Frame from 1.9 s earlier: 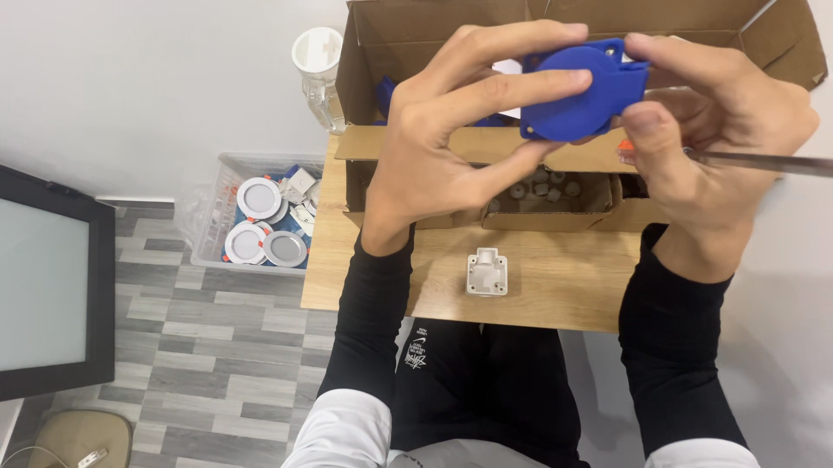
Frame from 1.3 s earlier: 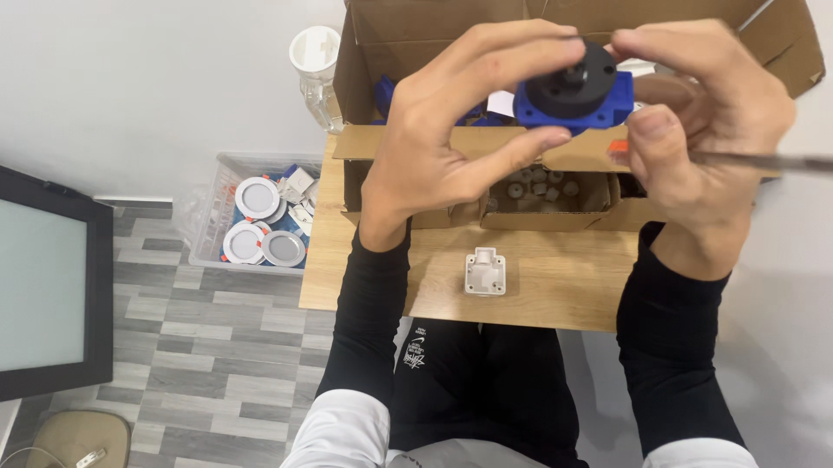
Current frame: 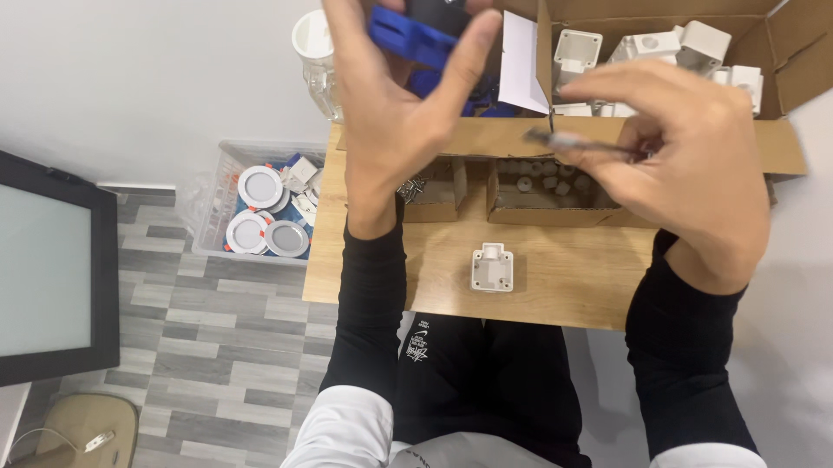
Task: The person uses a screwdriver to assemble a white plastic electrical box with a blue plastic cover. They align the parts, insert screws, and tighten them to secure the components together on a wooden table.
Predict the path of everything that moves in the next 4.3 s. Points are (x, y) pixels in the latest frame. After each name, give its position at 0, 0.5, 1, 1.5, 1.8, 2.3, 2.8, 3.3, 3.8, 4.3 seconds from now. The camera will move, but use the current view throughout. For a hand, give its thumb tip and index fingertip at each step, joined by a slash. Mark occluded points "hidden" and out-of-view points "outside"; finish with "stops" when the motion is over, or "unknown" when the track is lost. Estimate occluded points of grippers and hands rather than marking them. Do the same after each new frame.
empty white plastic electrical box: (492, 269) (492, 269) (483, 273) (485, 272) (527, 174) (579, 106) (600, 105) (599, 91) (647, 88) (622, 72)
orange-handled screwdriver: (618, 151) (539, 224) (510, 251) (506, 250) (595, 217) (703, 188) (704, 189) (713, 169) (757, 150) (759, 168)
left hand: (495, 24)/outside (477, 34)/(445, 44) (494, 85)/(461, 53) (514, 58)/(479, 36) (545, 79)/(533, 53) (586, 173)/(594, 42) (589, 177)/(574, 63) (561, 140)/(577, 26) (568, 175)/outside (578, 151)/(583, 1)
right hand: (545, 141)/(569, 98) (559, 221)/(491, 204) (489, 299)/(491, 258) (500, 286)/(480, 256) (542, 225)/(523, 158) (543, 190)/(629, 55) (542, 158)/(622, 59) (537, 182)/(632, 32) (614, 129)/(679, 17) (591, 168)/(689, 3)

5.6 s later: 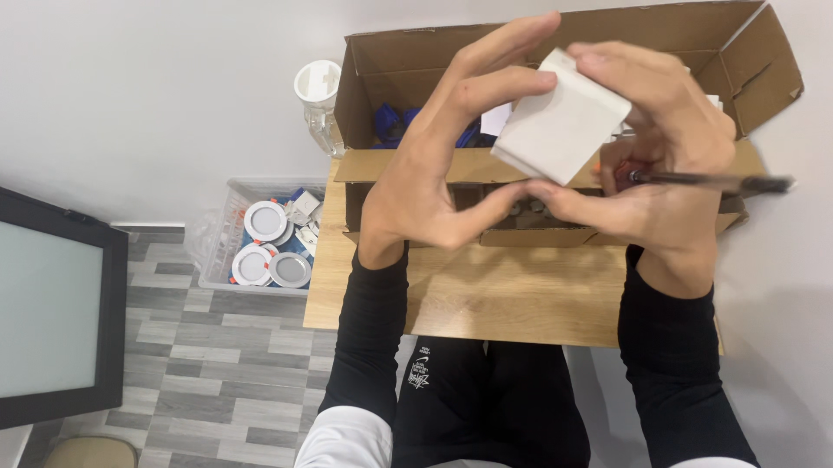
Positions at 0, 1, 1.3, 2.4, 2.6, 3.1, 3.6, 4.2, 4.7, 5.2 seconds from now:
empty white plastic electrical box: (562, 118) (540, 133) (544, 127) (529, 122) (528, 107) (546, 125) (541, 127) (524, 137) (544, 113) (519, 101)
orange-handled screwdriver: (677, 179) (676, 184) (686, 165) (666, 201) (665, 190) (657, 184) (662, 178) (669, 193) (645, 180) (679, 147)
left hand: (535, 170)/(548, 85) (553, 183)/(533, 64) (552, 175)/(546, 92) (556, 191)/(532, 53) (551, 188)/(526, 67) (535, 185)/(526, 95) (535, 185)/(530, 105) (534, 159)/(538, 59) (553, 155)/(556, 73) (562, 148)/(512, 56)
right hand: (527, 168)/(588, 62) (529, 176)/(583, 80) (567, 168)/(601, 67) (538, 178)/(582, 88) (531, 182)/(586, 73) (528, 178)/(574, 80) (583, 187)/(597, 52) (540, 173)/(578, 92) (519, 168)/(575, 61) (565, 161)/(587, 58)

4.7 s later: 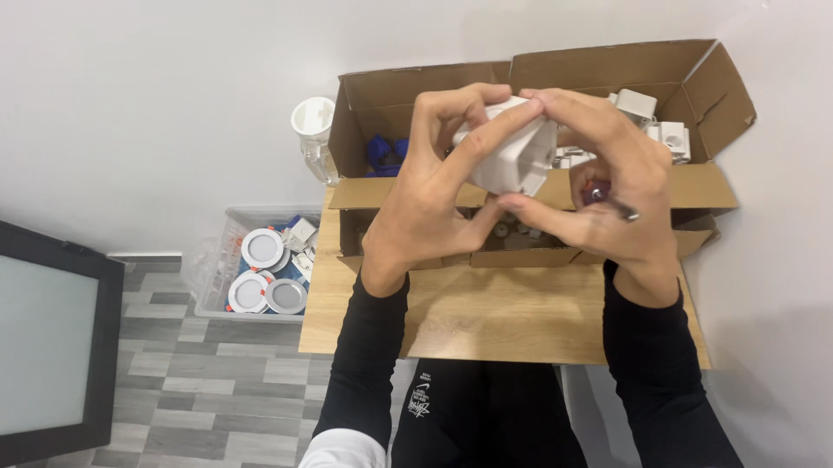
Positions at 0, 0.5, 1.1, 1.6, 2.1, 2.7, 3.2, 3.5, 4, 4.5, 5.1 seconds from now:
empty white plastic electrical box: (510, 147) (490, 137) (526, 129) (552, 135) (534, 157) hidden hidden hidden hidden hidden hidden
orange-handled screwdriver: (612, 202) (640, 174) (643, 154) hidden hidden (576, 304) stops
left hand: (528, 181)/(524, 109) (537, 174)/(486, 94) (521, 149)/(504, 76) unknown
right hand: (498, 193)/(541, 98) (538, 186)/(553, 94) (542, 147)/(578, 128) (575, 142)/(599, 140) (637, 154)/(626, 170) (537, 301)/(543, 296) (539, 303)/(539, 299) (535, 310)/(538, 297) (545, 310)/(553, 298) (551, 305)/(555, 298) (558, 306)/(560, 298)

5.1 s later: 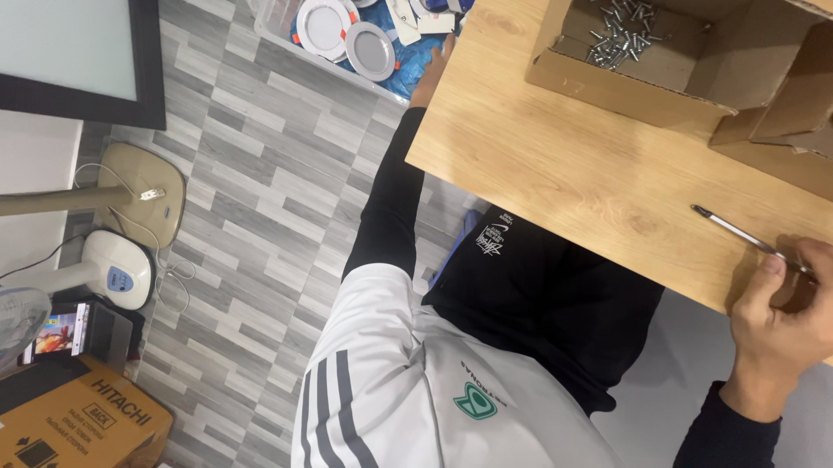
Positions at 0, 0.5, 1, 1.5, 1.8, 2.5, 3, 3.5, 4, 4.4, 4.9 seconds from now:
white electrical box with blue cover: hidden hidden (414, 66) (420, 68) (566, 176) (703, 280) stops
left hand: (451, 69)/(453, 39) (454, 77)/(440, 75) (419, 41)/(420, 50) (411, 81)/(405, 21) (563, 214)/(594, 140) (677, 300)/(739, 266) (717, 300)/(713, 277) (725, 304)/(742, 283) (707, 292)/(736, 292) (704, 301)/(749, 304) (715, 312)/(753, 288)
right hand: (783, 255)/(792, 246) (791, 248)/(797, 243) (793, 259)/(809, 258) (790, 263)/(801, 262) (791, 265)/(804, 266) (679, 291)/(739, 264) (676, 287)/(736, 262) (673, 287)/(739, 262) stops

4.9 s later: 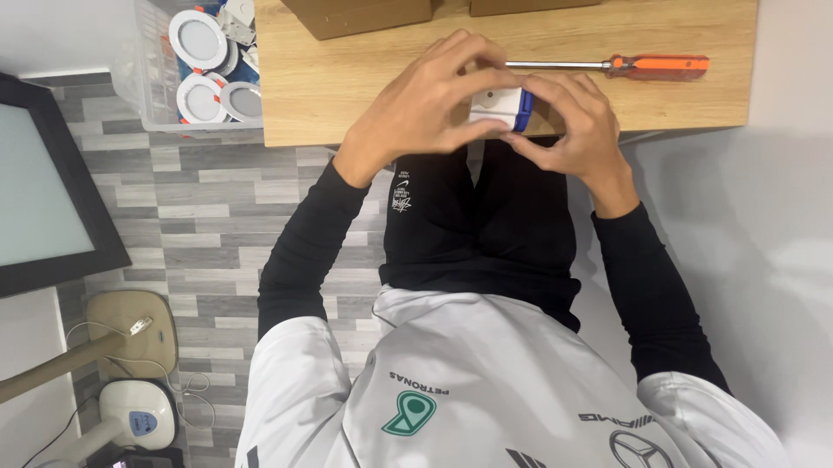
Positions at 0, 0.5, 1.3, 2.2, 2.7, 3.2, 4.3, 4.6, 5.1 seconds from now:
orange-handled screwdriver: (604, 65) (604, 65) (604, 65) (604, 65) (604, 65) (640, 86) (616, 144) (627, 145) (627, 140)
white electrical box with blue cover: (501, 107) (503, 106) (499, 108) (499, 107) (502, 106) (496, 98) (495, 92) stops
small white threaded cable plug: (489, 96) (487, 68) (483, 11) outside hidden hidden hidden hidden hidden
left hand: (504, 116)/(516, 82) (500, 107)/(504, 93) (477, 20)/outside outside (511, 118)/(509, 88) (513, 125)/(522, 84) (505, 123)/(518, 69) (518, 119)/(519, 71) (516, 116)/(519, 72)
right hand: (498, 130)/(522, 81) (497, 132)/(521, 80) (498, 131)/(519, 82) (498, 132)/(520, 82) (620, 85)/(656, 41) (671, 97)/(703, 91) (686, 138)/(680, 149) (702, 141)/(693, 147) (698, 140)/(692, 144)

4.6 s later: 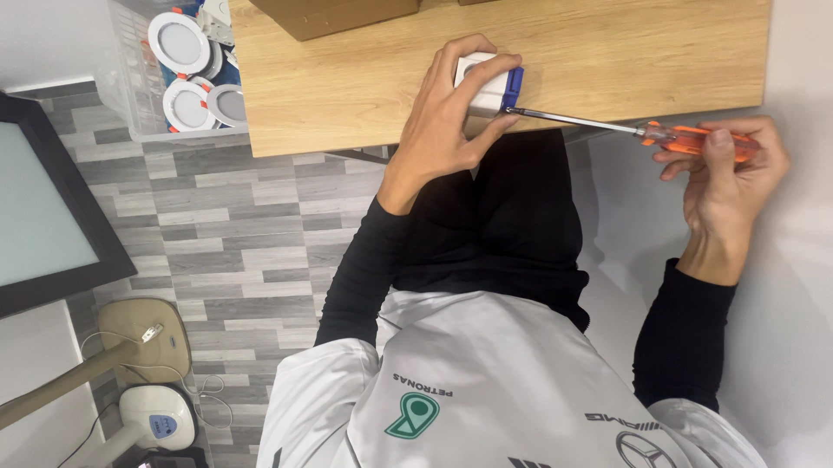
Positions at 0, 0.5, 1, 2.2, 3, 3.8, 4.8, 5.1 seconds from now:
left hand: (517, 114)/(515, 62) (514, 110)/(515, 62) (514, 110)/(516, 62) (514, 115)/(520, 65) (522, 117)/(522, 65) (512, 111)/(516, 62) (516, 101)/(516, 53) (516, 97)/(517, 50)
right hand: (717, 124)/(707, 131) (713, 124)/(706, 127) (666, 160)/(693, 150) (665, 148)/(682, 138) (692, 127)/(676, 125) (679, 139)/(677, 139) (698, 118)/(683, 126) (677, 142)/(698, 130)

